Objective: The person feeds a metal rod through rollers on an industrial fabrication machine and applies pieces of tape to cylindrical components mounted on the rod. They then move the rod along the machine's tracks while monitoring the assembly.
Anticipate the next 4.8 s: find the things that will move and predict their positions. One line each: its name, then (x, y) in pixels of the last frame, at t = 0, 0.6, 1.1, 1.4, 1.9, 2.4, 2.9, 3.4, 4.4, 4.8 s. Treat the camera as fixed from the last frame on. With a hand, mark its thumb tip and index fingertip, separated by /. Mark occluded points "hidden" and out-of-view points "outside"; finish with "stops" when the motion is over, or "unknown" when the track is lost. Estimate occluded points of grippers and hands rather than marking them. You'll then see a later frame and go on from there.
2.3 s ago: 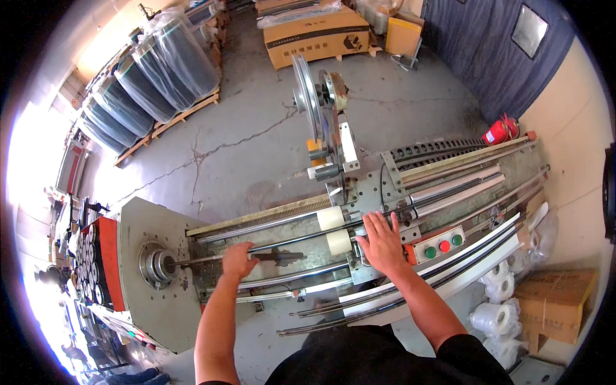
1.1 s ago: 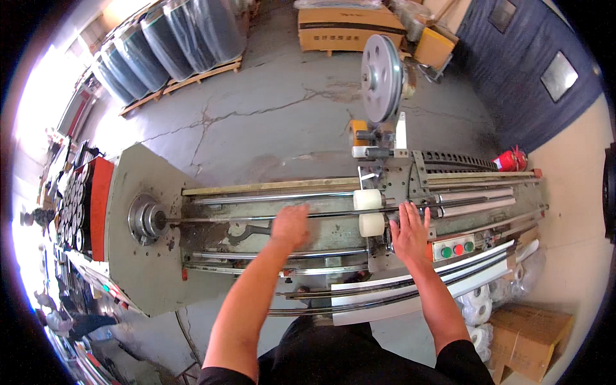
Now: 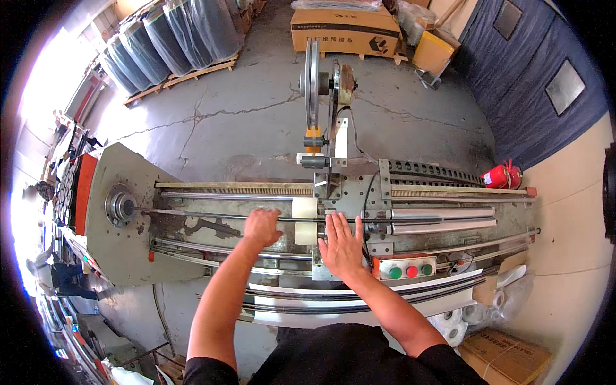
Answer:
long dark tapered metal rod: (274, 218) (282, 220) (279, 220) (271, 219) (250, 217) (263, 218) (250, 217) stops
left hand: (280, 233)/(277, 216) (234, 230)/(235, 214) (225, 231)/(223, 212) (272, 234)/(272, 209) (278, 232)/(277, 215) (206, 226)/(204, 207) (287, 236)/(285, 217) (237, 227)/(237, 210) (292, 235)/(290, 210) (268, 233)/(269, 211)
right hand: (321, 240)/(330, 216) (328, 239)/(342, 217) (329, 239)/(343, 218) (332, 238)/(345, 218) (338, 238)/(349, 217) (336, 238)/(348, 218) (339, 238)/(351, 217) (340, 236)/(351, 216) (333, 239)/(346, 217) (335, 240)/(349, 218)

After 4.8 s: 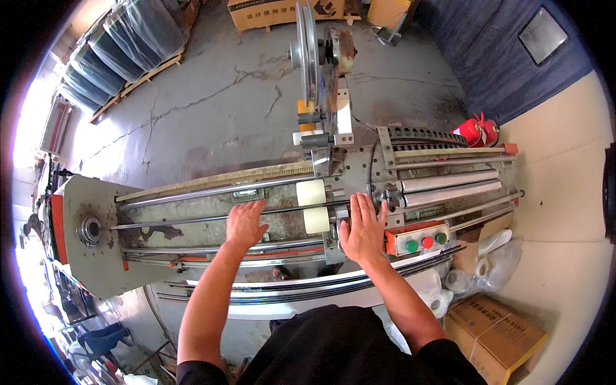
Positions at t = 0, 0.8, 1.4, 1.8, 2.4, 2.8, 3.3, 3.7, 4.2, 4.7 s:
long dark tapered metal rod: (245, 215) (236, 217) (233, 217) (230, 217) (233, 214) (233, 213) (229, 215) (227, 214) (226, 218) (223, 216)
small strip of white tape: hidden hidden hidden (323, 161) hidden hidden hidden (357, 244) (354, 255) (315, 222)
left hand: (266, 227)/(262, 203) (228, 229)/(223, 207) (283, 227)/(281, 199) (305, 227)/(303, 197) (305, 224)/(302, 196) (301, 224)/(297, 197) (305, 205)/(294, 175) (309, 203)/(297, 178) (310, 206)/(302, 185) (309, 206)/(304, 204)
right hand: (343, 222)/(355, 197) (313, 173)/(322, 176) (314, 175)/(326, 171) (326, 162)/(326, 168) (345, 241)/(342, 248) (368, 253)/(364, 238) (360, 241)/(356, 232) (354, 251)/(360, 242) (359, 256)/(364, 256) (316, 225)/(328, 220)

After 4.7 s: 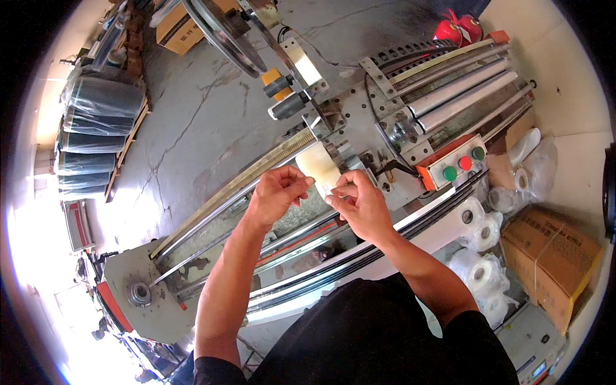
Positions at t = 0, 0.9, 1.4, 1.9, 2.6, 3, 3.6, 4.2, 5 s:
long dark tapered metal rod: (226, 234) (234, 235) (242, 236) (247, 236) (245, 234) (243, 229) (246, 235) (263, 231) (342, 278)
small strip of white tape: (327, 195) (314, 176) (326, 189) (329, 196) (335, 206) (374, 234) (384, 232) hidden hidden
left hand: (312, 181)/(307, 180) (312, 183)/(315, 185) (313, 184)/(301, 186) (311, 189)/(300, 187) (317, 186)/(318, 187) (318, 184)/(314, 184) (323, 192)/(321, 189) (202, 237)/(181, 242) (315, 289)/(321, 287)
right hand: (329, 199)/(341, 187) (325, 175)/(327, 174) (337, 176)/(334, 185) (334, 177)/(331, 188) (316, 201)/(318, 210) (374, 244)/(371, 231) (378, 231)/(376, 220) (287, 210)/(286, 215) (490, 178)/(484, 174)

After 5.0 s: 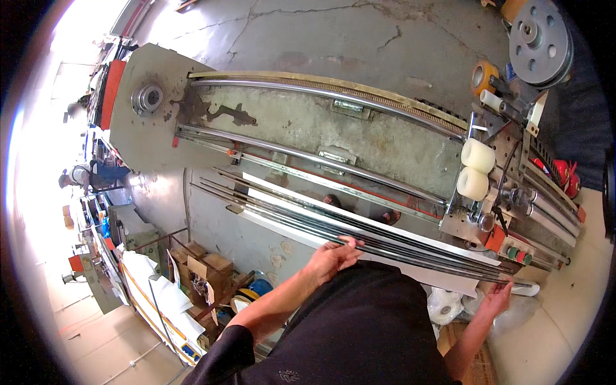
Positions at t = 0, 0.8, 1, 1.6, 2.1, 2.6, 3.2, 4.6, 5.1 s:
long dark tapered metal rod: (342, 223) (342, 223) (342, 223) (336, 222) (382, 245) (474, 201) (472, 194) (472, 209) (472, 211)
left hand: (350, 239)/(355, 241) (320, 240)/(322, 239) (252, 194)/(245, 189) (217, 178)/(217, 184) (222, 178)/(225, 185) (326, 142)/(328, 146) (334, 120)/(337, 123) (445, 170)/(438, 172) (463, 170)/(456, 174)
right hand: (512, 283)/(510, 276) (469, 284)/(469, 287) (430, 269)/(433, 266) (312, 226)/(317, 214) (371, 241)/(375, 238) (497, 201)/(501, 192) (489, 188)/(495, 179) (490, 204)/(496, 194) (491, 204)/(498, 196)

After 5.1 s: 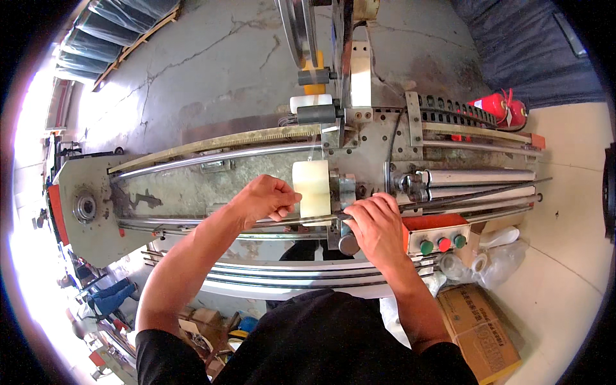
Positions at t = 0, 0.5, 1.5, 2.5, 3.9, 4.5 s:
long dark tapered metal rod: (371, 211) (366, 207) (367, 204) (368, 194) (375, 187) (369, 188)
left hand: (299, 198)/(295, 203) (311, 224)/(300, 211) (308, 216)/(301, 190) (281, 201)/(277, 194) (318, 221)/(320, 187) (316, 224)/(319, 187)
right hand: (349, 221)/(350, 211) (344, 217)/(345, 204) (342, 214)/(345, 203) (358, 201)/(361, 188) (384, 262)/(386, 246) (340, 286)/(334, 275)

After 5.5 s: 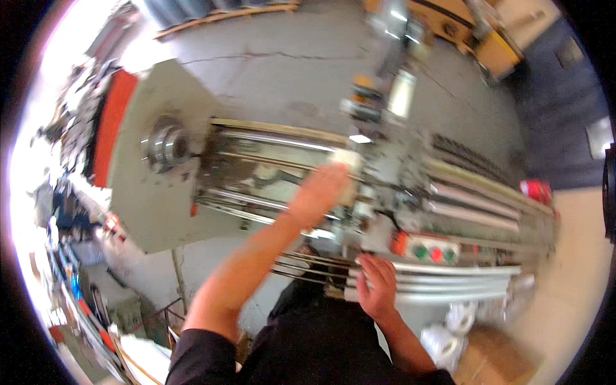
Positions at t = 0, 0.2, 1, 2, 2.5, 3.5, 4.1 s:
long dark tapered metal rod: (380, 185) (366, 178) (351, 176) (329, 170) (323, 169) (314, 166) (313, 165)
sliding carriage with white rollers and tape reel: (385, 168) (357, 159) (330, 147) stops
left hand: (332, 199)/(347, 173) (285, 192)/(300, 159) (252, 188)/(259, 157) (235, 165)/(238, 145) (237, 165)/(240, 147) (223, 164)/(228, 147) (258, 174)/(261, 157)
right hand: (361, 274)/(361, 259) (358, 275)/(360, 257) (496, 203)/(498, 201) (493, 203)/(497, 198) (493, 208)/(499, 202) (477, 212)/(487, 199) (436, 205)/(448, 186)

